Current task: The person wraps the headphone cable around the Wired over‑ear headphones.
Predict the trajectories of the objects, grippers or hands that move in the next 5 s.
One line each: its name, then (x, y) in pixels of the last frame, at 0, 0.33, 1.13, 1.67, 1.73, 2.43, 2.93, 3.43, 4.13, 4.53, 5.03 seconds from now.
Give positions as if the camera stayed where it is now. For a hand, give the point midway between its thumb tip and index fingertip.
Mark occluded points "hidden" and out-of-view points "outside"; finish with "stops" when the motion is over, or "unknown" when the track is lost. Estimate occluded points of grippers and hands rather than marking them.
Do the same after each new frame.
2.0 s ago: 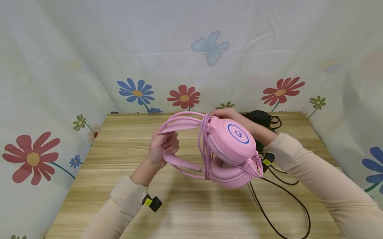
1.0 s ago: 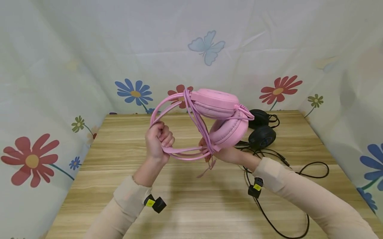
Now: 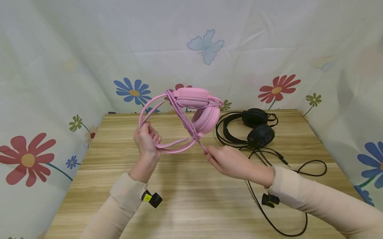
pink over-ear headphones: (184, 119) (183, 123) (186, 128) (186, 129) (186, 129) (190, 132) (192, 133) (192, 134) (191, 133) (190, 132) (188, 131)
left hand: (154, 127) (157, 129) (161, 135) (161, 137) (161, 137) (166, 139) (168, 142) (169, 142) (168, 142) (167, 143) (165, 142)
right hand: (209, 155) (212, 150) (216, 139) (215, 137) (214, 138) (208, 142) (205, 142) (205, 140) (207, 135) (209, 130) (214, 127)

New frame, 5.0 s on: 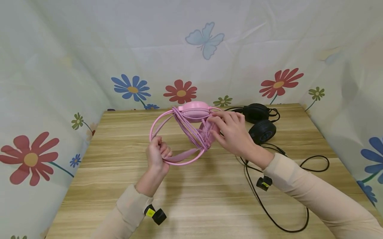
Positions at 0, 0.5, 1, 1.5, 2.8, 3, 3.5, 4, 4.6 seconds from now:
pink over-ear headphones: (187, 130) (180, 130) (166, 130) (149, 130) (142, 127) (141, 127) (141, 127) (141, 128) (141, 131)
left hand: (164, 141) (159, 140) (147, 142) (134, 142) (129, 136) (128, 135) (127, 137) (128, 139) (125, 143)
right hand: (213, 126) (216, 125) (221, 127) (223, 134) (223, 138) (224, 139) (224, 139) stops

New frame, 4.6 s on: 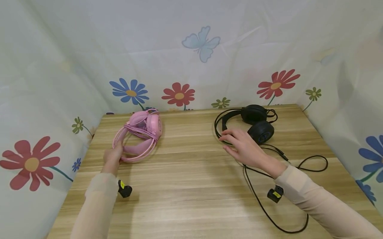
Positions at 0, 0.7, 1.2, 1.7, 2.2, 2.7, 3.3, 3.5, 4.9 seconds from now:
black over-ear headphones: (246, 125) (246, 125) (246, 125) (246, 125) (246, 125) (243, 125) (244, 126) (243, 126) (214, 130)
left hand: (124, 146) (119, 139) (122, 131) (135, 129) (150, 133) (162, 140) (172, 146) (174, 147) (182, 136)
right hand: (223, 143) (226, 141) (234, 132) (246, 129) (254, 131) (255, 133) (254, 134) (255, 134) (232, 140)

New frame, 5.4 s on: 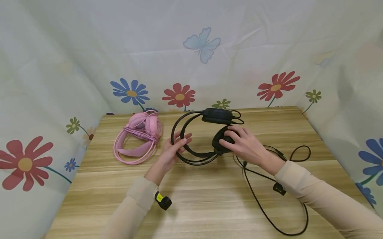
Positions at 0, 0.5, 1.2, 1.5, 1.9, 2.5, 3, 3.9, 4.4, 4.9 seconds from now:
black over-ear headphones: (206, 136) (205, 137) (202, 139) (200, 139) (201, 140) (198, 139) (192, 139) (180, 124) (177, 124) (177, 127)
left hand: (188, 134) (189, 139) (181, 142) (178, 140) (176, 138) (171, 137) (162, 136) (144, 127) stops
right hand: (226, 143) (225, 144) (222, 148) (222, 149) (221, 151) (220, 150) (238, 134) (248, 137) (250, 120) (240, 111)

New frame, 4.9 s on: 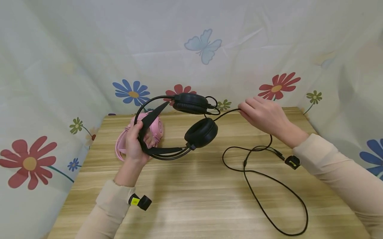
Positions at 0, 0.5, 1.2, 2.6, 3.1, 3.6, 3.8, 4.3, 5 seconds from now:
black over-ear headphones: (180, 126) (184, 128) (188, 130) (196, 139) (193, 140) (185, 135) (184, 132) (183, 137) (197, 152)
left hand: (147, 125) (154, 126) (159, 125) (172, 128) (169, 128) (166, 124) (166, 124) (168, 127) (168, 133)
right hand: (242, 110) (231, 105) (222, 110) (215, 100) (218, 105) (222, 104) stops

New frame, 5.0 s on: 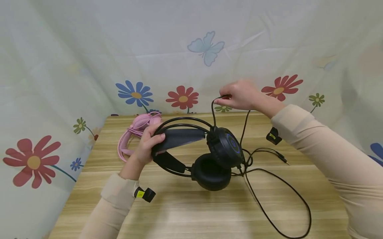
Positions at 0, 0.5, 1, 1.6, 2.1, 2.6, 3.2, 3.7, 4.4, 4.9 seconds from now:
black over-ear headphones: (199, 153) (203, 151) (203, 142) (202, 131) (199, 134) (193, 136) (187, 133) (187, 136) (192, 143) (194, 142)
left hand: (170, 134) (164, 133) (159, 131) (156, 129) (157, 131) (155, 134) (153, 134) (155, 136) (156, 141) (157, 139)
right hand: (225, 103) (215, 120) (235, 129) (217, 136) (222, 134) (229, 123) (238, 126) (242, 125) (244, 115) (233, 132)

